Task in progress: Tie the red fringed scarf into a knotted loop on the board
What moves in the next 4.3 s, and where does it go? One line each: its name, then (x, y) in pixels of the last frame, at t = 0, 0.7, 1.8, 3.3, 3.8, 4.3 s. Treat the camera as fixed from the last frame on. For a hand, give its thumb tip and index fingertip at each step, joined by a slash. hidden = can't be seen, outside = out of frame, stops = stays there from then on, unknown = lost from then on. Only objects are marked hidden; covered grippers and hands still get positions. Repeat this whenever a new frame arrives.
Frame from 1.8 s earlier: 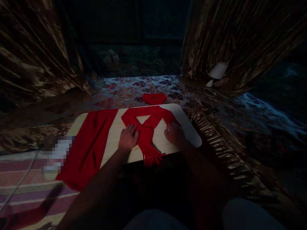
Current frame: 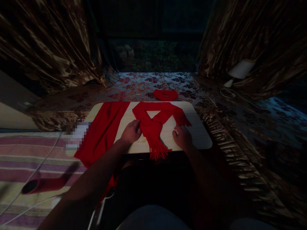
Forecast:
right hand: (175, 131)/(175, 129) (174, 132)/(174, 131) (175, 130)/(174, 130) (178, 108)/(179, 108) (196, 97)/(188, 96) (193, 108)/(192, 107)

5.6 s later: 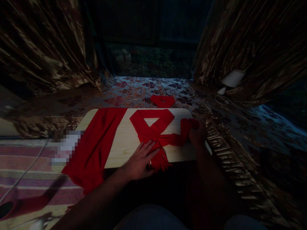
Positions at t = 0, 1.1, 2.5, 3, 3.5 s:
left hand: (152, 168)/(159, 149) (125, 137)/(120, 135) (36, 138)/(47, 130) (110, 150)/(108, 140) (139, 137)/(138, 138)
right hand: (191, 125)/(191, 120) (139, 148)/(132, 145) (159, 145)/(158, 132) (153, 139)/(160, 141) (153, 137)/(152, 135)

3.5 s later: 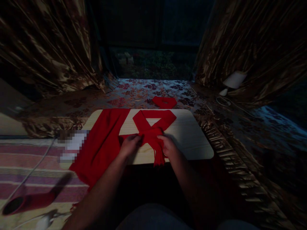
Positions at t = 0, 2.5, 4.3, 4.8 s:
right hand: (156, 136)/(155, 135) (180, 117)/(180, 117) (171, 114)/(172, 114) unknown

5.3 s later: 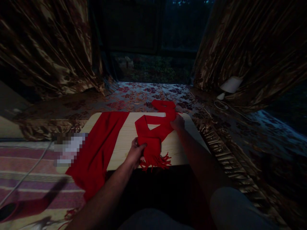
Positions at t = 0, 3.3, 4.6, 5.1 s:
left hand: (147, 143)/(138, 138) (144, 139)/(146, 133) (144, 139)/(145, 133) (142, 136)/(142, 133)
right hand: (172, 121)/(174, 116) (173, 104)/(172, 102) (164, 112)/(163, 110) unknown

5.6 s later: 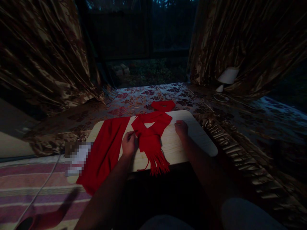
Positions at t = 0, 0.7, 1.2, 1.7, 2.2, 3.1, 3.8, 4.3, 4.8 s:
right hand: (178, 125)/(176, 122) (177, 128)/(176, 128) (177, 128)/(176, 128) (175, 128)/(174, 127) (148, 121)/(149, 118) (143, 115)/(142, 114) (145, 119)/(142, 117) unknown

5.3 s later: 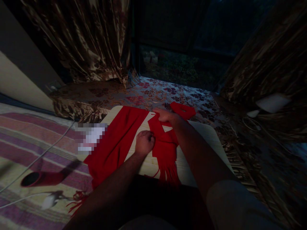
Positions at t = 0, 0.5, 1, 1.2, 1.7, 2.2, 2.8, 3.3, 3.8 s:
left hand: (152, 137)/(154, 135) (152, 137)/(154, 135) (152, 137)/(154, 135) (152, 137)/(154, 135) (151, 137)/(153, 135) (152, 137)/(153, 136) (154, 136)/(156, 134) (158, 139)/(158, 138) (158, 139)/(158, 138)
right hand: (160, 119)/(152, 110) (161, 120)/(155, 113) (175, 119)/(173, 113) (192, 130)/(192, 125) (193, 142)/(193, 139) (192, 143)/(192, 139) (192, 143)/(192, 139) (192, 141)/(191, 138) (186, 128)/(185, 122)

